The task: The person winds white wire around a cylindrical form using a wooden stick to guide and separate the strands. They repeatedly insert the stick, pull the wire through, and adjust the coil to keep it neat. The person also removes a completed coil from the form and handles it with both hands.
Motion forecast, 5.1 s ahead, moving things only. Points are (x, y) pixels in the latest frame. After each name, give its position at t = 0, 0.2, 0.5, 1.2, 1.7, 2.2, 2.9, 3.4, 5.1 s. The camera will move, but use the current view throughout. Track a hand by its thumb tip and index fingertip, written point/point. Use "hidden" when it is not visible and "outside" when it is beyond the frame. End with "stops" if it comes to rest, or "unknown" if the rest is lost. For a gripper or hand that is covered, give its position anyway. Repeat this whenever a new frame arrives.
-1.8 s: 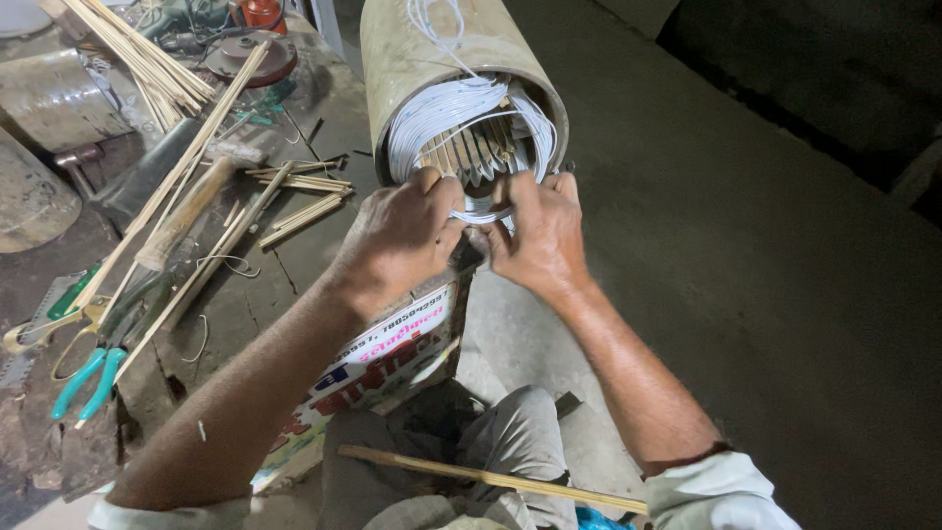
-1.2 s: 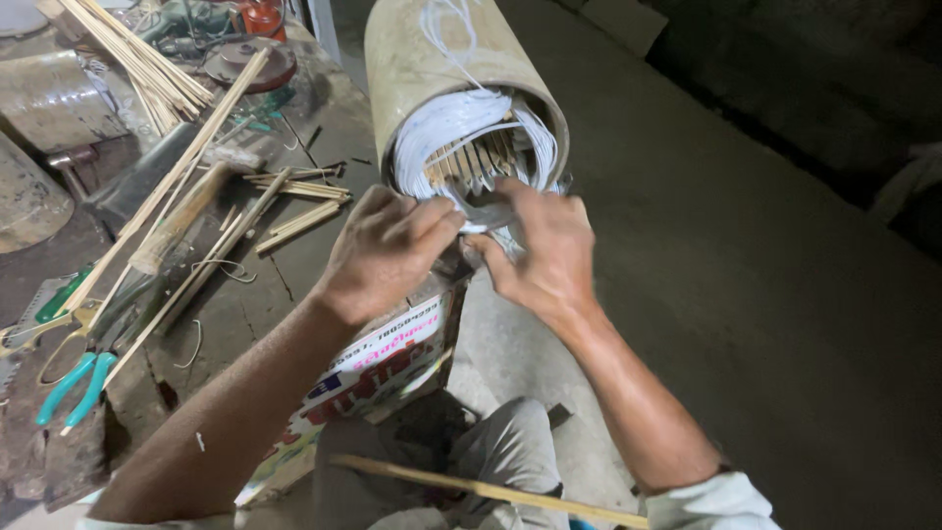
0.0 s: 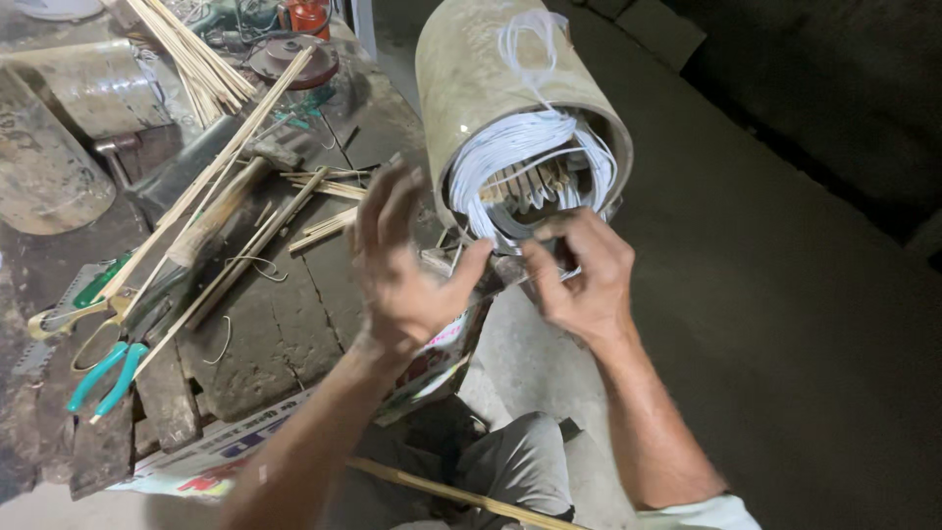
beige cylindrical motor stator: (515, 103) (511, 100) (514, 95) (509, 92) (505, 97) (487, 104) (477, 114) (472, 111) (491, 99)
left hand: (482, 238)/(429, 178) (496, 212)/(420, 125) (484, 212)/(422, 130) outside outside (471, 35)/(493, 24) (419, 40)/(439, 52) outside/(434, 32) (397, 5)/(415, 16)
right hand: (532, 246)/(547, 236) (499, 263)/(517, 223) (509, 259)/(506, 211) (513, 206)/(512, 214) (496, 200)/(504, 212) (546, 180)/(543, 186) (615, 204)/(624, 228) (572, 201)/(586, 229) (617, 158)/(612, 58)

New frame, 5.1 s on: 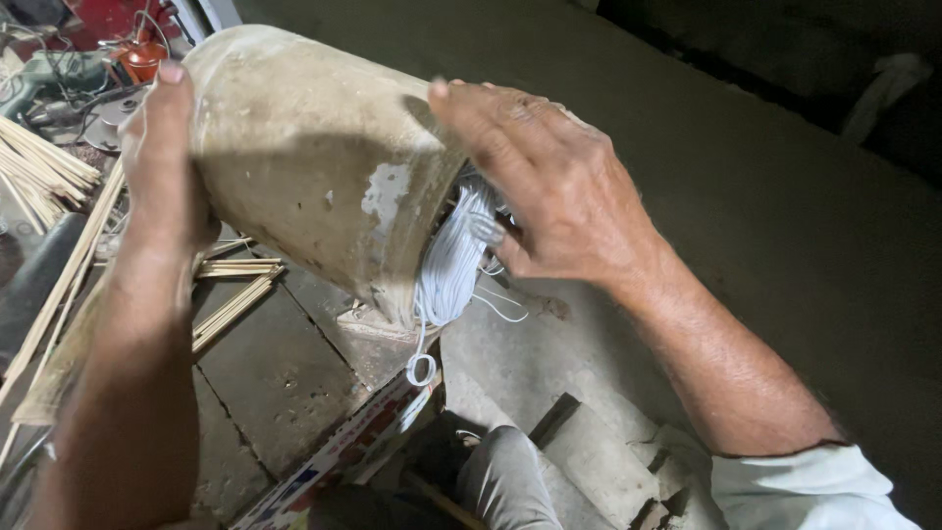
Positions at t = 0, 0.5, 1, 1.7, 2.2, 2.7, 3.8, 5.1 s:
beige cylindrical motor stator: (331, 165) (356, 165) (339, 199) (301, 215) (343, 233) (325, 216) (374, 204) (391, 360)
white wire coil: hidden hidden hidden (514, 273) (514, 273) (514, 273) (483, 262) (514, 244)
white wire coil: hidden hidden hidden hidden hidden hidden (495, 264) (527, 237)
left hand: (164, 74)/(216, 68) (289, 1)/(299, 36) (225, 21)/(220, 11) (369, 297)/(258, 236) (348, 296)/(240, 238) (361, 292)/(252, 223) (315, 283)/(236, 210) (542, 351)/(541, 326)
right hand: (505, 204)/(451, 98) (481, 193)/(500, 110) (553, 264)/(559, 209) (551, 324)/(528, 289) (520, 354)/(526, 314) (518, 324)/(507, 292) (510, 203)/(490, 195) (535, 175)/(529, 184)

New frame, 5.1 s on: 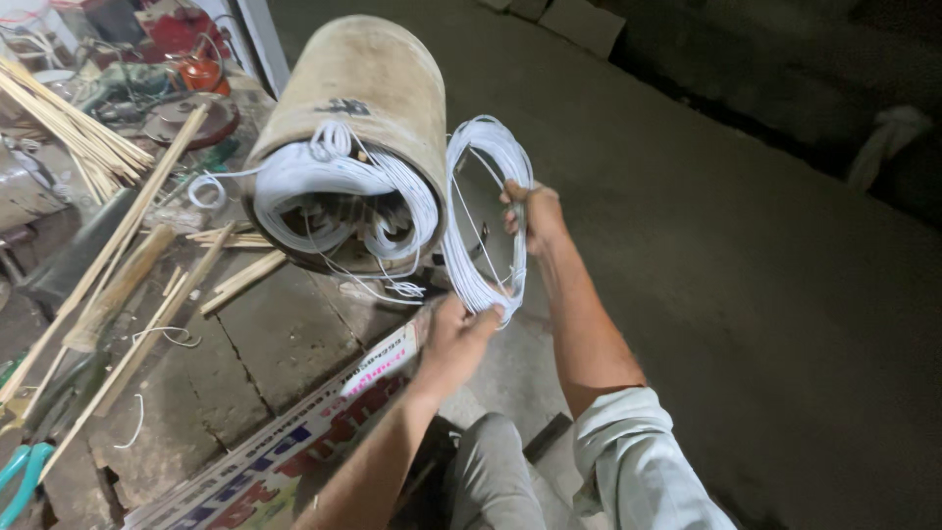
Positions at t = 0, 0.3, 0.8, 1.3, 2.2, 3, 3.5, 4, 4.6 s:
white wire coil: (480, 221) (490, 209) (582, 281) (547, 301) (536, 356) (472, 373) (474, 351) (480, 355) (530, 314)
white wire coil: (492, 216) (501, 207) (606, 299) (564, 303) (548, 363) (602, 413) (706, 473) (653, 478) (537, 396)
left hand: (495, 308)/(499, 290) (519, 267)/(530, 266) (568, 265)/(563, 292) (594, 280)/(591, 288) (503, 410)/(480, 393) (457, 345)/(458, 344) (456, 329)/(459, 327) (465, 328)/(474, 323) (501, 357)/(498, 339)
right hand: (504, 168)/(499, 177) (519, 157)/(517, 165) (575, 325)/(540, 331) (534, 415)/(552, 352) (542, 308)/(522, 296) (650, 380)/(626, 385) (722, 430)/(702, 421) (736, 497)/(699, 489) (614, 286)/(534, 303)

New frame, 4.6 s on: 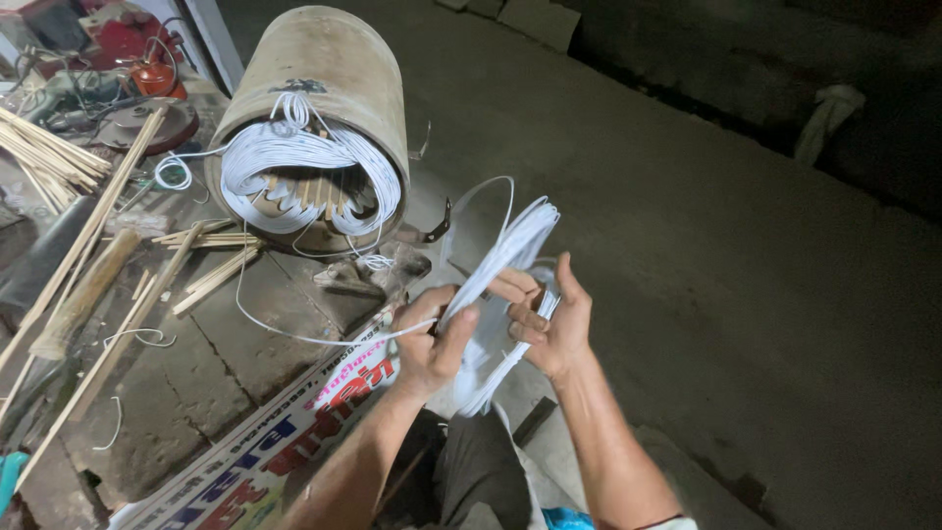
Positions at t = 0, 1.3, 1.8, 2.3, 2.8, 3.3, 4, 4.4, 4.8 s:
white wire coil: (493, 272) (478, 257) (475, 192) (457, 166) (441, 208) (437, 238) (421, 248) stops
white wire coil: (508, 353) (536, 300) (522, 352) (468, 300) (474, 310) (486, 336) (540, 458) (465, 439) (367, 422)
left hand: (469, 314)/(467, 301) (488, 223)/(486, 242) (482, 160)/(481, 154) (448, 110)/(446, 100) (440, 152)/(433, 125) (449, 181)/(446, 171) (466, 436)/(472, 419) (443, 472)/(440, 474) (332, 454)/(325, 449)
right hand: (569, 246)/(498, 268) (487, 326)/(463, 317) (489, 258)/(480, 253) (451, 220)/(444, 222) (449, 248)/(442, 254) (460, 285)/(457, 285) (589, 418)/(568, 421) (534, 370)/(500, 367) (422, 424)/(431, 383)

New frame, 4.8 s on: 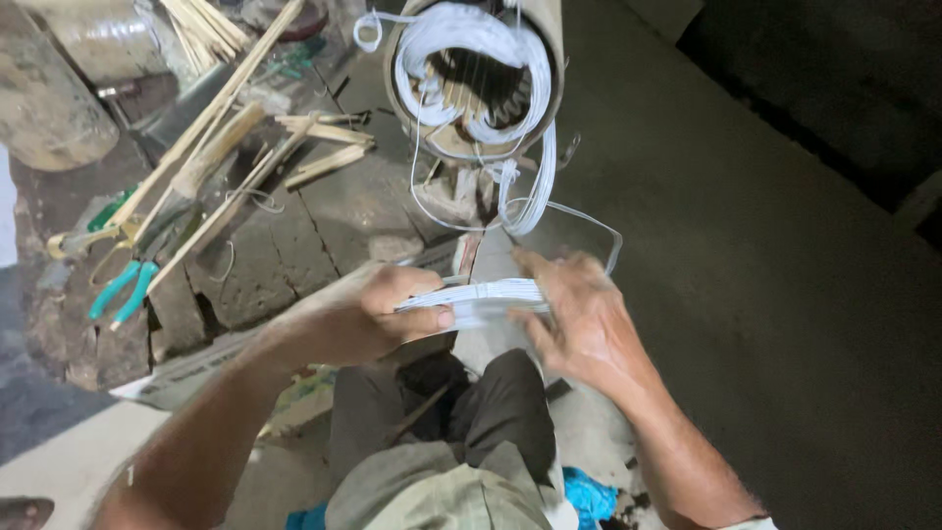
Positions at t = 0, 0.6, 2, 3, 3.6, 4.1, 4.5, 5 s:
white wire coil: (474, 303) (446, 314) (418, 328) (408, 311) (437, 306) (431, 287) (430, 296) (416, 286)
left hand: (438, 322)/(426, 319) (328, 284)/(335, 305) (407, 246)/(419, 223) (435, 152)/(450, 102) (403, 248)/(401, 279) (400, 256)/(409, 238) (405, 257)/(394, 263) (484, 304)/(494, 292)
right hand: (525, 317)/(542, 284) (552, 319)/(539, 339) (467, 295)/(471, 306) (467, 287)/(466, 300) (509, 264)/(505, 283) (506, 245)/(498, 269) (502, 248)/(494, 270) (479, 249)/(478, 267)

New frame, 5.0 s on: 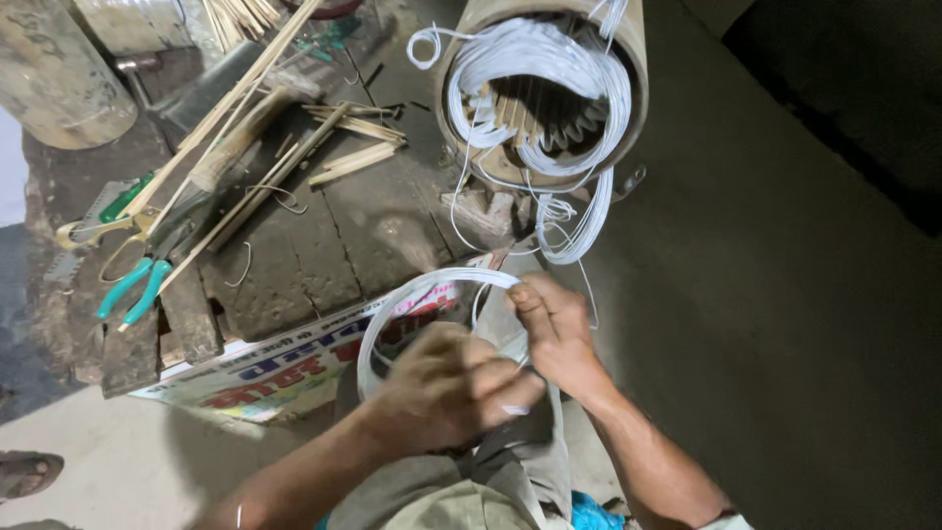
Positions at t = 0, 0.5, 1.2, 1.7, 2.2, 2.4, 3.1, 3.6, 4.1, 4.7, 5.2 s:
white wire coil: (449, 336) (466, 388) (470, 389) (452, 459) (536, 317) (518, 315) (547, 349) (453, 351) (363, 322) (410, 335) (436, 368)
left hand: (531, 378)/(548, 375) (465, 362)/(456, 364) (517, 313)/(535, 303) (510, 268)/(516, 246) (430, 320)/(435, 316) (431, 311)/(426, 327) (479, 358)/(509, 341) (377, 417)/(413, 255) (242, 310)/(272, 235) (337, 309)/(343, 250) (423, 373)/(422, 337)
right hand: (520, 291)/(515, 307) (542, 333)/(532, 344) (534, 327)/(518, 316) (481, 434)/(482, 433) (672, 342)/(639, 341) (676, 341)/(669, 328) (570, 267)/(579, 276) (502, 296)/(498, 263) (525, 359)/(514, 343) (523, 435)/(578, 316) (531, 412)/(579, 301)

